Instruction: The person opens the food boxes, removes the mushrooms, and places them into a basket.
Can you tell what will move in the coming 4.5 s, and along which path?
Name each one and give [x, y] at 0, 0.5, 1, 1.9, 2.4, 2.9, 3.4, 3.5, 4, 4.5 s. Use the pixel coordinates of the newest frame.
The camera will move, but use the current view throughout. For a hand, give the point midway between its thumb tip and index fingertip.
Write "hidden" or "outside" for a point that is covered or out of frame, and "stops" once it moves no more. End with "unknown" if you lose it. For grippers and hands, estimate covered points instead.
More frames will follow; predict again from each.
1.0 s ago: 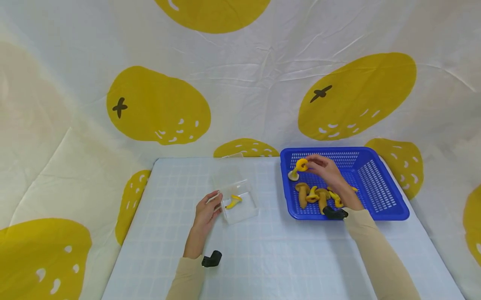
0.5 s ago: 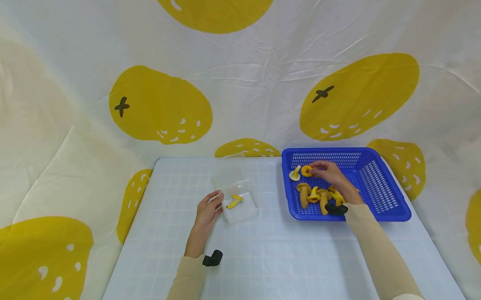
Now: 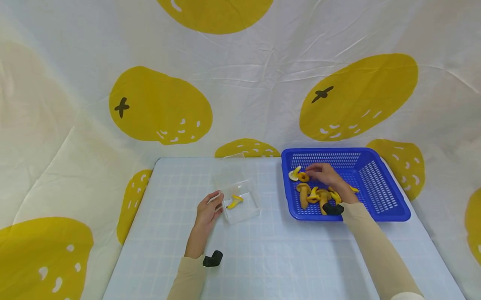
yellow mushroom with pale cap: [235, 201] [235, 201] [235, 201] [235, 201] [234, 203] [235, 205] [238, 202] [239, 201] [252, 188] [271, 176]
right hand: [307, 172] [298, 170] [279, 174] [236, 195] [232, 203] [234, 203] [239, 202] [240, 201] [255, 188] [273, 177]

